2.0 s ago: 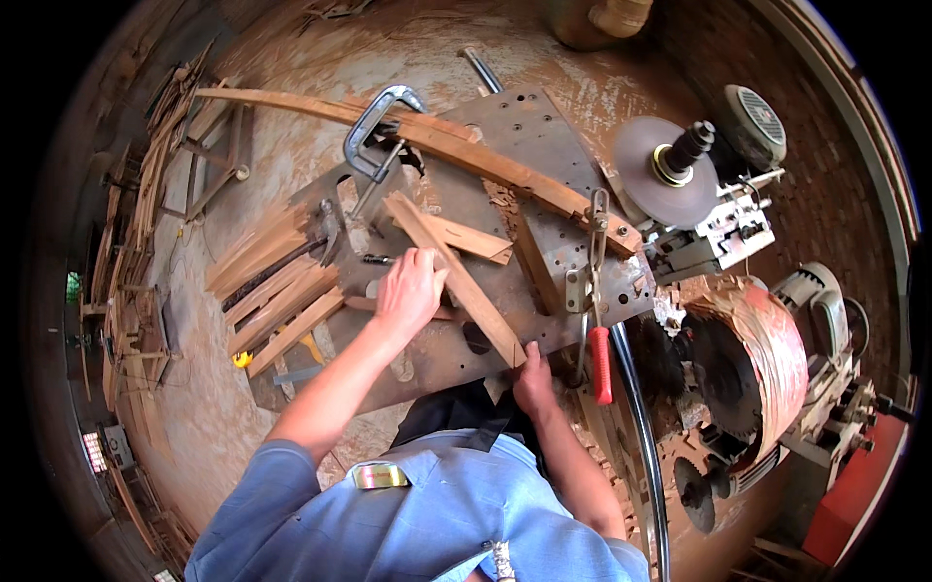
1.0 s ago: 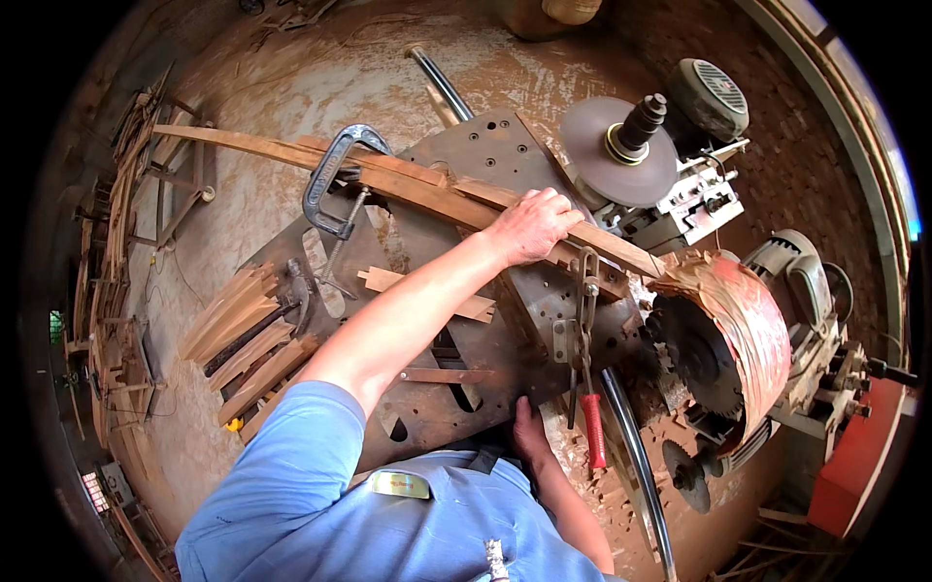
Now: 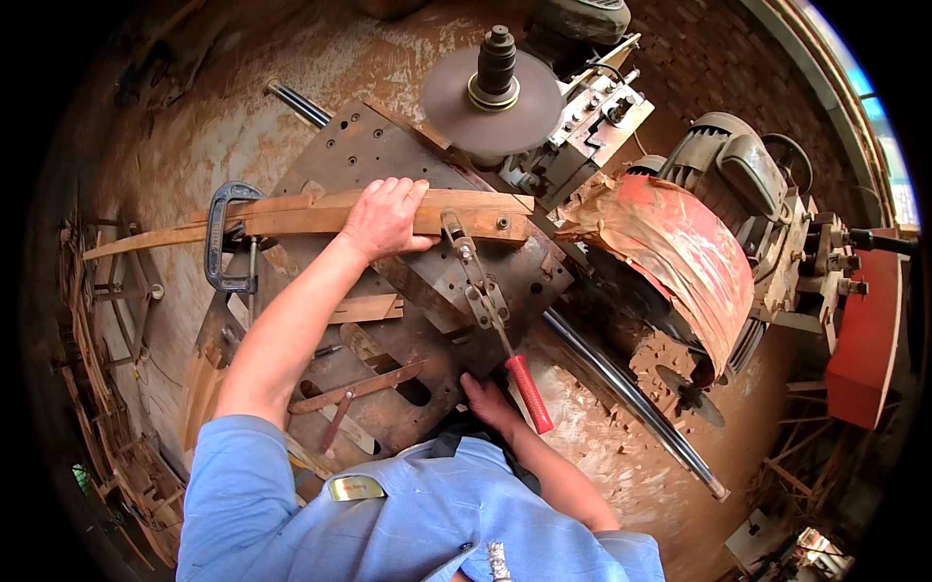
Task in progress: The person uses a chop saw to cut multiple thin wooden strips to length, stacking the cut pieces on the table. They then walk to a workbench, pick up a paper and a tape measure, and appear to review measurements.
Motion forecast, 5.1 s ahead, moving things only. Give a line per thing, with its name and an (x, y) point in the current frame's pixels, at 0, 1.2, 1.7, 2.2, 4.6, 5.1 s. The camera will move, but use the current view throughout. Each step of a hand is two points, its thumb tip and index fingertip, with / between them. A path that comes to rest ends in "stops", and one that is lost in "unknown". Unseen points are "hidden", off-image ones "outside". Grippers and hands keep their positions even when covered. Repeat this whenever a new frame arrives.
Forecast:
curved wooden strip: (422, 202) (334, 119) (246, 141) (235, 392) (363, 534) (275, 479)
metal sliding saw table with clamped fence: (371, 306) (307, 240) (292, 234) (286, 252) (361, 387) (361, 387)
left hand: (424, 239)/(422, 183) (326, 128)/(327, 102) (213, 152)/(227, 153) (227, 412)/(236, 402) (380, 575)/(362, 567) (303, 515)/(280, 507)
right hand: (459, 379)/(466, 357) (361, 275)/(367, 270) (343, 265)/(350, 269) (353, 284)/(351, 288) (858, 472)/(860, 457) (449, 554)/(448, 549)

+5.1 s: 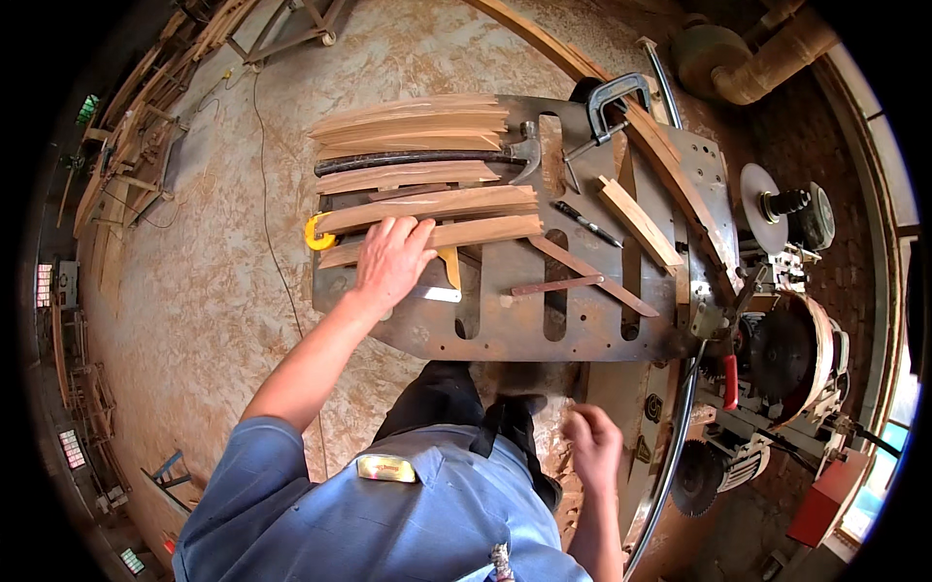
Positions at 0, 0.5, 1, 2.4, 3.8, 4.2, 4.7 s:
curved wooden strip: (425, 207) (438, 209) (431, 227) (465, 322) stops
curved wooden strip: (440, 236) (440, 224) (435, 244) (464, 343) stops
curved wooden strip with pointed ends: (408, 176) (408, 176) (408, 176) (409, 185) (431, 147) (420, 149) (420, 150)
stack of curved wooden strips: (411, 127) (411, 127) (411, 127) (411, 127) (427, 114) (417, 117) (415, 120)
claw hammer: (434, 157) (434, 157) (434, 157) (434, 157) (430, 152) (419, 163) (414, 193)
brown bevel gauge: (594, 276) (594, 276) (594, 276) (586, 255) (604, 261) stops
left hand: (429, 257)/(429, 223) (411, 243)/(426, 182) (393, 258)/(407, 209) (370, 192)/(378, 168) (388, 145)/(409, 92) stops
right hand: (571, 414)/(567, 410) (448, 299)/(450, 299) (573, 295)/(579, 277) (596, 259)/(600, 246) (489, 169)/(499, 153) (487, 174)/(492, 156) (486, 203)/(479, 181)

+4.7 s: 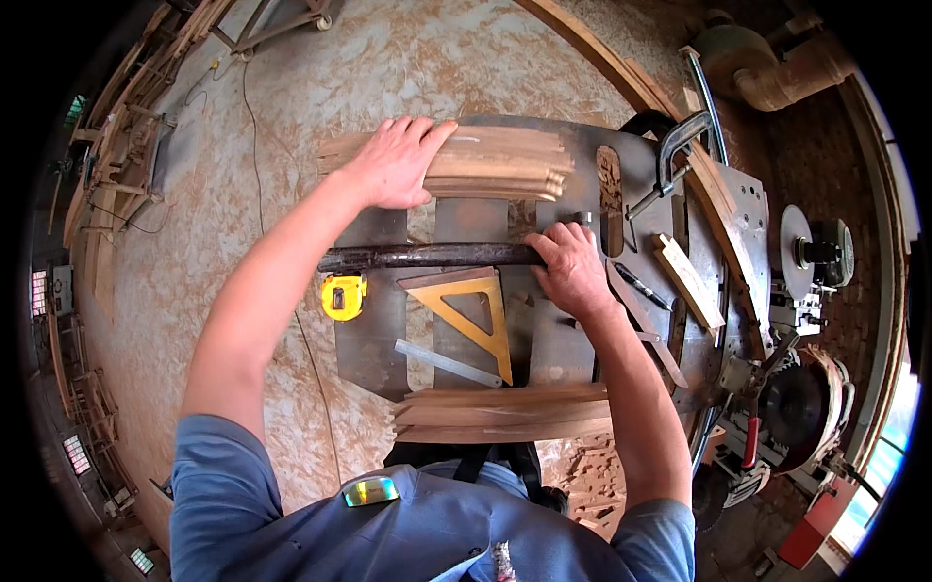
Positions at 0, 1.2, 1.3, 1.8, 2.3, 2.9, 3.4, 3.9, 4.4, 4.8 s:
stack of curved wooden strips: (449, 153) (468, 160) (468, 160) (468, 160) (468, 160) (468, 160) (468, 160) hidden hidden hidden
claw hammer: (454, 255) (488, 252) (488, 252) (488, 252) (488, 252) (488, 252) (488, 252) hidden hidden hidden
short notched wooden piece: (687, 281) (687, 281) (691, 269) (702, 303) (703, 490) (593, 524) outside outside outside outside
short steel ruler: (449, 364) (449, 364) (449, 364) (449, 364) (447, 363) (426, 309) (445, 303) hidden hidden hidden
left hand: (418, 189)/(447, 121) (432, 195)/(435, 122) (401, 234)/(395, 177) (398, 451)/(382, 424) (426, 380)/(431, 353) (399, 323)/(404, 314) (417, 296)/(421, 277) (533, 492)/(542, 482) outside outside
right hand: (540, 268)/(533, 242) (636, 270)/(650, 248) (679, 281)/(697, 263) (700, 357)/(706, 335) (671, 512)/(672, 471) (561, 525)/(564, 507) (589, 579)/(585, 554) outside outside outside

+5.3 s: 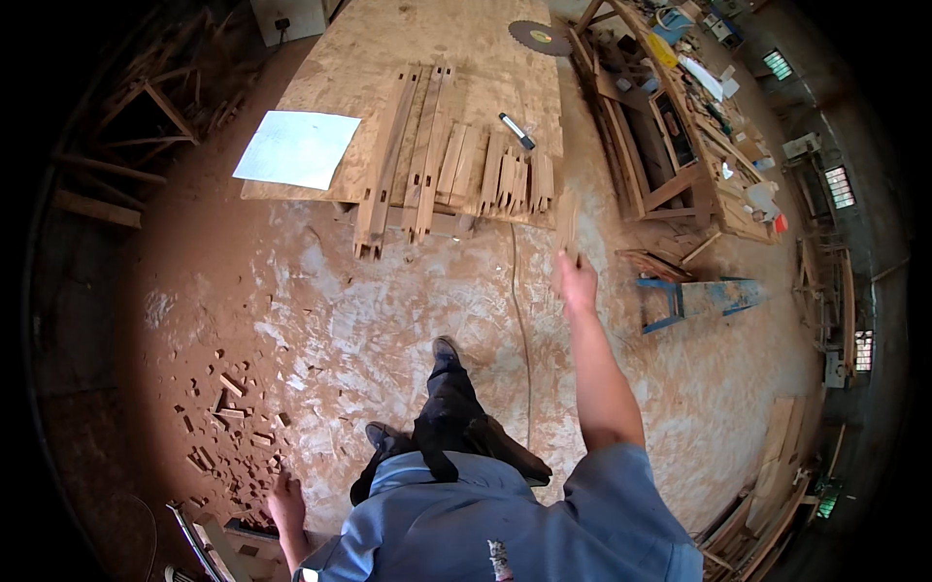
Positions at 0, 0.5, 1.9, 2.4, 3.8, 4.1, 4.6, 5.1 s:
short notched wooden piece: (566, 240) (547, 120) (425, 152) (425, 152) hidden hidden hidden hidden
left hand: (293, 483)/(289, 478) (328, 486)/(323, 481) outside/(300, 529) outside/(519, 473) (627, 506)/(624, 505) (622, 520)/(619, 520) (632, 500)/(629, 499) (630, 504)/(626, 503)
right hand: (560, 256)/(562, 257) (542, 184)/(540, 188) (409, 368)/(414, 359) (453, 310)/(455, 298) outside outside outside outside

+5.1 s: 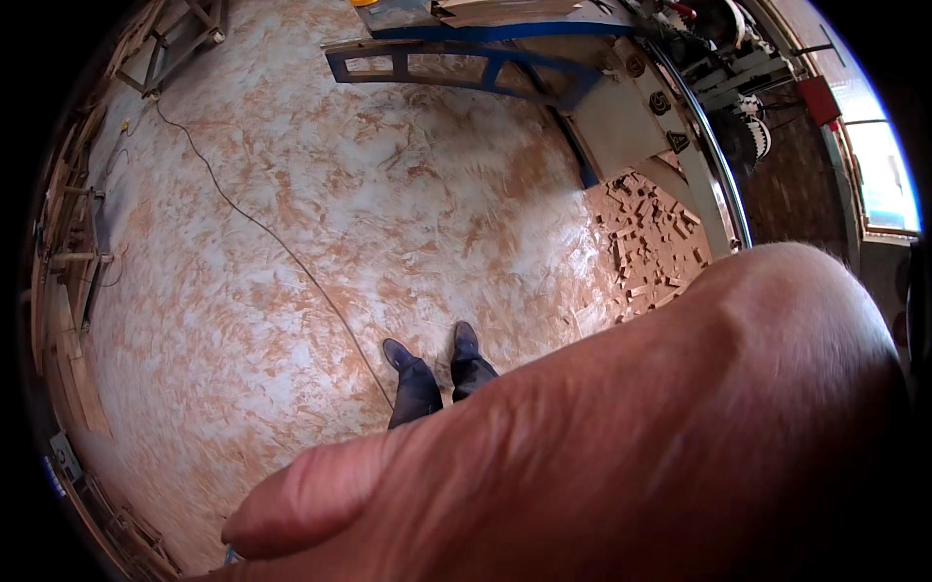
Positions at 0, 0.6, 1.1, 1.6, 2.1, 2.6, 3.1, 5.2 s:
left hand: (325, 459)/(326, 454) (320, 456)/(320, 451) (325, 459)/(325, 453) (316, 472)/(318, 468) (242, 376)/(246, 370) unknown
right hand: outside outside outside (583, 286)/(615, 290) (541, 256)/(536, 267) (458, 95)/(427, 103) (461, 61)/(425, 50) (505, 316)/(512, 318)

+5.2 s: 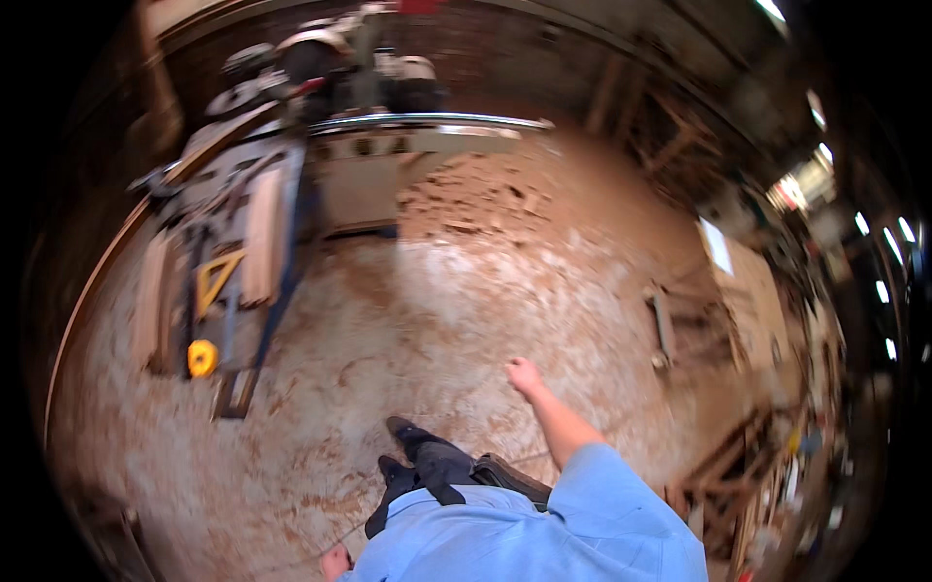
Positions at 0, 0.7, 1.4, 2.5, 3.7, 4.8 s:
white sheet of paper: (715, 244) (715, 244) (715, 244) hidden (454, 450) outside
left hand: (343, 540)/(343, 540) (359, 393)/(358, 400) (510, 307)/(509, 313) (630, 385)/(621, 394) (803, 490)/(757, 444) outside/(273, 577)
right hand: (509, 365)/(510, 359) (564, 444)/(560, 446) (677, 344)/(673, 345) (691, 246)/(692, 248) (497, 433)/(491, 439) (283, 551)/(278, 551)

